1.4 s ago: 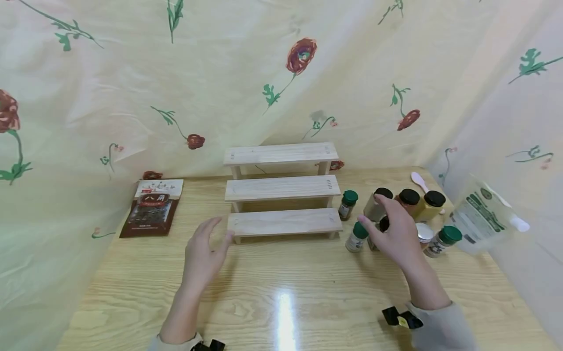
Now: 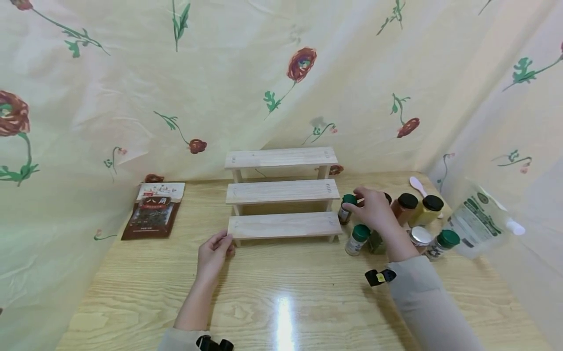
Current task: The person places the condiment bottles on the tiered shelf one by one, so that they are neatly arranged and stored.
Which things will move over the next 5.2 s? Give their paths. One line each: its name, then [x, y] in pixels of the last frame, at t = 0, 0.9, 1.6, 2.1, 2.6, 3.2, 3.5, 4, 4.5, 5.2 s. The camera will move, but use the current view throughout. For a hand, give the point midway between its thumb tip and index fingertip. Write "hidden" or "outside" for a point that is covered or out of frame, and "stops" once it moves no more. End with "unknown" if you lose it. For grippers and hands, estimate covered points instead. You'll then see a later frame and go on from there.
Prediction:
small green-capped bottle of red spice: [347, 208] [349, 199] [350, 174] [328, 165] [306, 161] [292, 154] [283, 150] [268, 145] [250, 142] [241, 144]
right hand: [356, 198] [359, 193] [360, 165] [339, 155] [314, 150] [299, 143] [289, 139] [273, 133] [254, 131] [245, 136]

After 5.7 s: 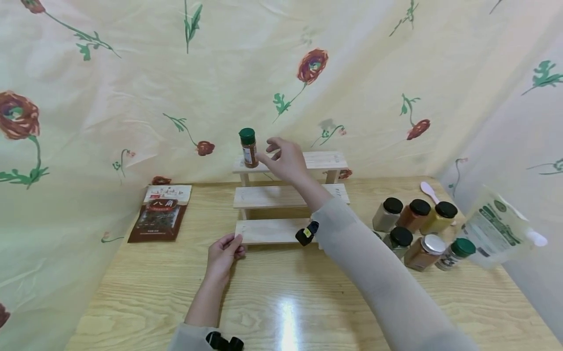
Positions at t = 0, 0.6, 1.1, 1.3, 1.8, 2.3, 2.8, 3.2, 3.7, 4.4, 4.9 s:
right hand: [269, 148] [291, 166] [314, 177] [322, 179] [347, 186] [374, 188] [394, 191] [400, 199] [399, 202] [398, 208] [399, 199]

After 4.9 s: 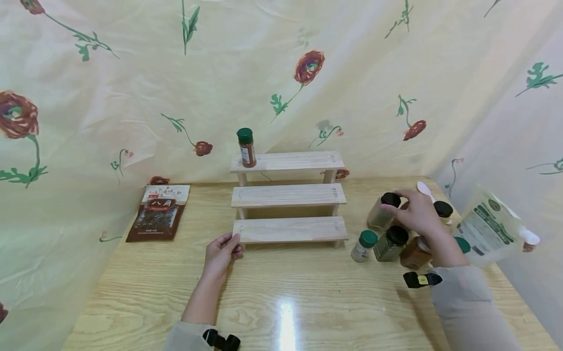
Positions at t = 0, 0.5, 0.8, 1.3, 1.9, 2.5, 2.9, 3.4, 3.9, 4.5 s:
black-lidded jar of grey powder: [384, 211] [381, 194] [380, 185] [371, 172] [358, 161] [335, 152] [320, 150] [302, 145] [286, 145] [287, 145]
right hand: [395, 199] [395, 184] [395, 173] [384, 158] [367, 147] [345, 138] [327, 137] [308, 134] [291, 132] [290, 132]

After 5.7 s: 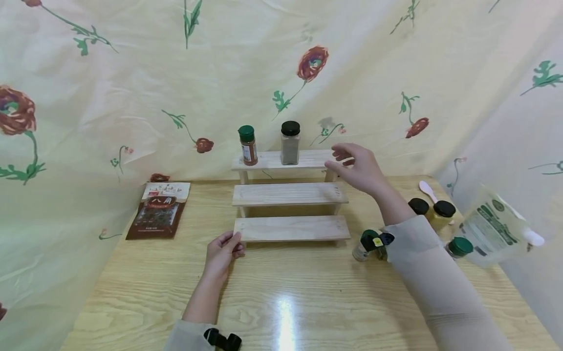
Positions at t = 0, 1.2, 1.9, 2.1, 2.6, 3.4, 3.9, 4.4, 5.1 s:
black-lidded jar of red powder: [416, 209] [416, 209] [416, 209] [416, 209] [407, 215] [405, 203] [402, 187] [394, 174] [376, 154]
right hand: [338, 156] [401, 186] [422, 201] [420, 201] [412, 206] [416, 192] [413, 176] [406, 159] [388, 138]

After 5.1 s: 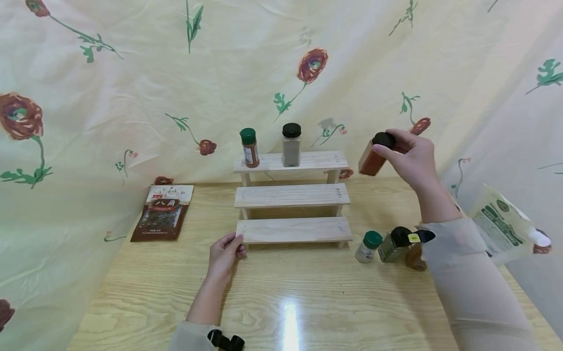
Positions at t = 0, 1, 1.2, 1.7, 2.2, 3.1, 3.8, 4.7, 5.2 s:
black-lidded jar of red powder: [376, 154] [344, 143] [337, 141] [329, 143] stops
right hand: [389, 138] [354, 127] [346, 126] [337, 127] [355, 129] [410, 160] [437, 188] [447, 210] [447, 209]

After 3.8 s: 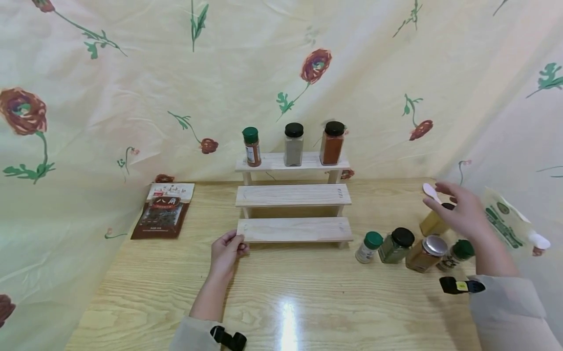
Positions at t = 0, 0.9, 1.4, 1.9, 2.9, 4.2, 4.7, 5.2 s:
black-lidded jar of yellow powder: [435, 221] [441, 221] [437, 222] [436, 211] [403, 195] [338, 182] [314, 183] [291, 182]
right hand: [438, 190] [449, 212] [449, 211] [448, 200] [412, 184] [342, 172] [320, 172] [294, 172]

